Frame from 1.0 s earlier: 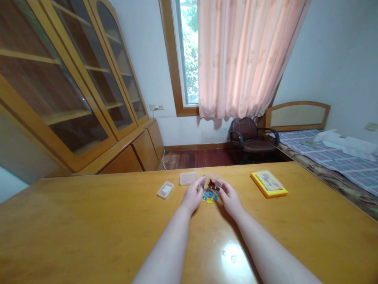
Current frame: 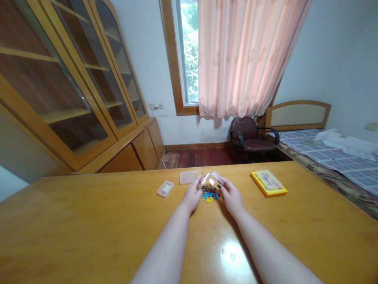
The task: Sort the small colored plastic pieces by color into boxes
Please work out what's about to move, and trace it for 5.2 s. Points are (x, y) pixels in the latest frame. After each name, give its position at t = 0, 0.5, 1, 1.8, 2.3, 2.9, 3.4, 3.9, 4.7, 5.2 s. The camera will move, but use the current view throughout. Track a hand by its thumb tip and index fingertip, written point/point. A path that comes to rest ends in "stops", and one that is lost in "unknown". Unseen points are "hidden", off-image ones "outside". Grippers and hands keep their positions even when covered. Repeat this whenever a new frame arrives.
clear plastic box: (211, 181) (213, 182) (214, 182) (198, 173) (191, 176) stops
clear plastic box: (269, 179) (269, 179) (269, 179) (269, 179) (269, 179) (268, 179) (216, 182) (215, 187) (216, 189) (213, 190)
left hand: (201, 190)/(204, 175) (209, 193)/(209, 178) (207, 185)/(205, 176) (193, 180)/(194, 172) (185, 181)/(187, 174) (188, 181)/(189, 172) (206, 189)/(208, 178) (214, 196)/(216, 182) (212, 189)/(216, 186) (208, 186)/(211, 185)
right hand: (220, 185)/(218, 178) (224, 181)/(215, 181) (217, 185)/(214, 181) (221, 183)/(220, 181) (226, 181)/(226, 180) (265, 181)/(279, 176) (222, 186)/(227, 174) (216, 190)/(216, 180) (216, 185)/(217, 186) (216, 185)/(216, 187)

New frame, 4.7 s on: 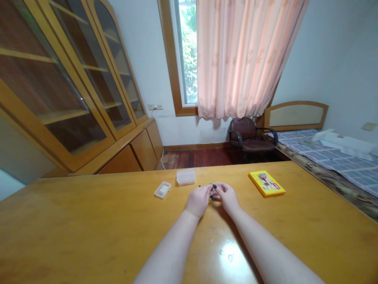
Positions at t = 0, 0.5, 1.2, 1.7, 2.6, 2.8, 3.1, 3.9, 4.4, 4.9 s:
clear plastic box: (214, 190) (211, 191) (210, 182) (211, 182) (210, 179) (212, 181) (213, 182) (185, 173) stops
left hand: (210, 190)/(214, 186) (206, 187)/(209, 186) (199, 188)/(200, 174) (199, 191)/(205, 179) (205, 188)/(207, 177) (208, 191)/(208, 178) (209, 195)/(208, 178) (181, 180)/(184, 171) stops
right hand: (214, 186)/(215, 187) (214, 186)/(214, 187) (219, 184)/(218, 175) (219, 187)/(216, 177) (222, 180)/(221, 175) (220, 182)/(216, 177) (214, 186)/(211, 185) (220, 181)/(219, 179) (228, 179)/(227, 177) (257, 184)/(272, 179)

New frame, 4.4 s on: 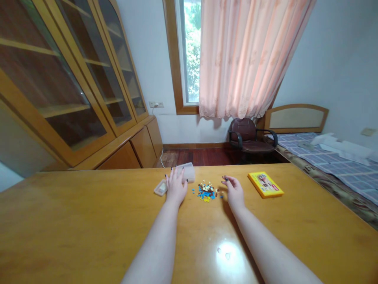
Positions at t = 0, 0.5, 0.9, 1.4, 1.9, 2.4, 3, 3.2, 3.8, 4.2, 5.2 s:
yellow box with picture label: (265, 184) (262, 182) (234, 175) (215, 192) (219, 190) (223, 181) (220, 179) (219, 180) (220, 181) (220, 180) (222, 178)
left hand: (184, 181)/(184, 169) (182, 179)/(182, 170) (188, 181)/(189, 171) (208, 198)/(204, 174) (209, 200)/(201, 172) (205, 187)/(201, 174) (201, 185)/(199, 172) (200, 185)/(199, 173) (198, 187)/(202, 176) (198, 187)/(202, 177) (205, 187)/(201, 173)
right hand: (228, 179)/(227, 177) (256, 185)/(271, 180) (235, 187)/(239, 174) (221, 207)/(216, 186) (229, 184)/(223, 182) (234, 181)/(233, 177) (230, 183)/(229, 180) (231, 183)/(230, 179) (231, 184)/(231, 179) (232, 183)/(233, 179) (234, 180)/(231, 176)

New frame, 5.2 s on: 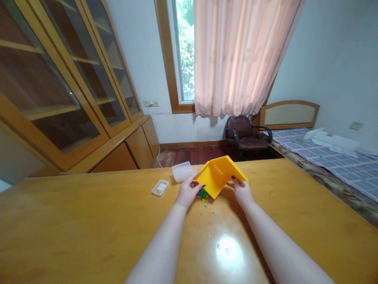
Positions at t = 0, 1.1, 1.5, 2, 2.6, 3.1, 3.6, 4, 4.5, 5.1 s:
yellow box with picture label: (220, 176) (209, 179) (228, 166) (226, 172) stops
pile of small colored plastic pieces: (204, 195) (204, 195) (204, 195) (204, 195) (211, 191) (211, 192) (210, 199) (216, 206) (218, 202) (212, 205)
left hand: (203, 185)/(198, 171) (198, 179)/(195, 172) (192, 179)/(192, 173) (178, 176)/(174, 168) (209, 198)/(211, 184) (209, 195)/(207, 180) (208, 197)/(208, 186) (212, 203)/(212, 191) (210, 196)/(208, 194) (199, 194)/(200, 194)
right hand: (231, 177)/(229, 173) (218, 187)/(217, 176) (234, 175)/(232, 173) (234, 175)/(234, 173) (234, 177)/(234, 174) (211, 195)/(210, 182) (203, 199)/(204, 185) (223, 184)/(220, 182) stops

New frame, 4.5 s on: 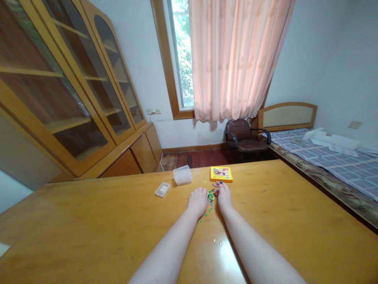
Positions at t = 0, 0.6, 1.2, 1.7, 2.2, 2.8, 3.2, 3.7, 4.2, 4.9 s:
pile of small colored plastic pieces: (210, 199) (204, 201) (208, 198) (195, 201) (191, 200) (196, 206) (200, 206) (206, 204) (205, 204) (195, 206)
left hand: (207, 196)/(206, 195) (196, 194)/(198, 195) (210, 195)/(207, 183) (217, 203)/(217, 196) (207, 197)/(205, 200) (193, 230)/(189, 201) (201, 214)/(198, 193) (206, 203)/(204, 201) (200, 195)/(198, 198) (183, 202)/(185, 200)
right hand: (220, 183)/(216, 183) (220, 183)/(216, 183) (220, 182)/(216, 183) (230, 183)/(228, 183) (228, 183)/(226, 183) (209, 186)/(207, 185) (201, 194)/(200, 187) (213, 183)/(210, 185) (218, 182)/(214, 184) (216, 183)/(213, 184)

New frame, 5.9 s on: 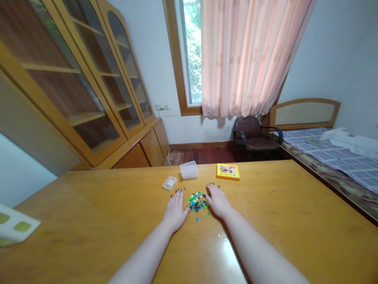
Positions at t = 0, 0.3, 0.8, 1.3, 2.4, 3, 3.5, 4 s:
pile of small colored plastic pieces: (198, 202) (201, 201) (204, 202) (205, 201) (203, 200) (205, 217) (205, 225) (205, 225)
left hand: (189, 206)/(182, 192) (201, 201)/(201, 189) (200, 225)/(194, 196) (203, 198)/(203, 186) (207, 195)/(208, 190) (204, 209)/(204, 199) (186, 178)/(179, 172) (181, 168)/(177, 165)
right hand: (206, 195)/(206, 186) (204, 195)/(202, 189) (216, 229)/(216, 195) (207, 199)/(206, 187) (201, 195)/(201, 188) (205, 212)/(204, 199) (200, 184)/(203, 174) (198, 169)/(202, 162)

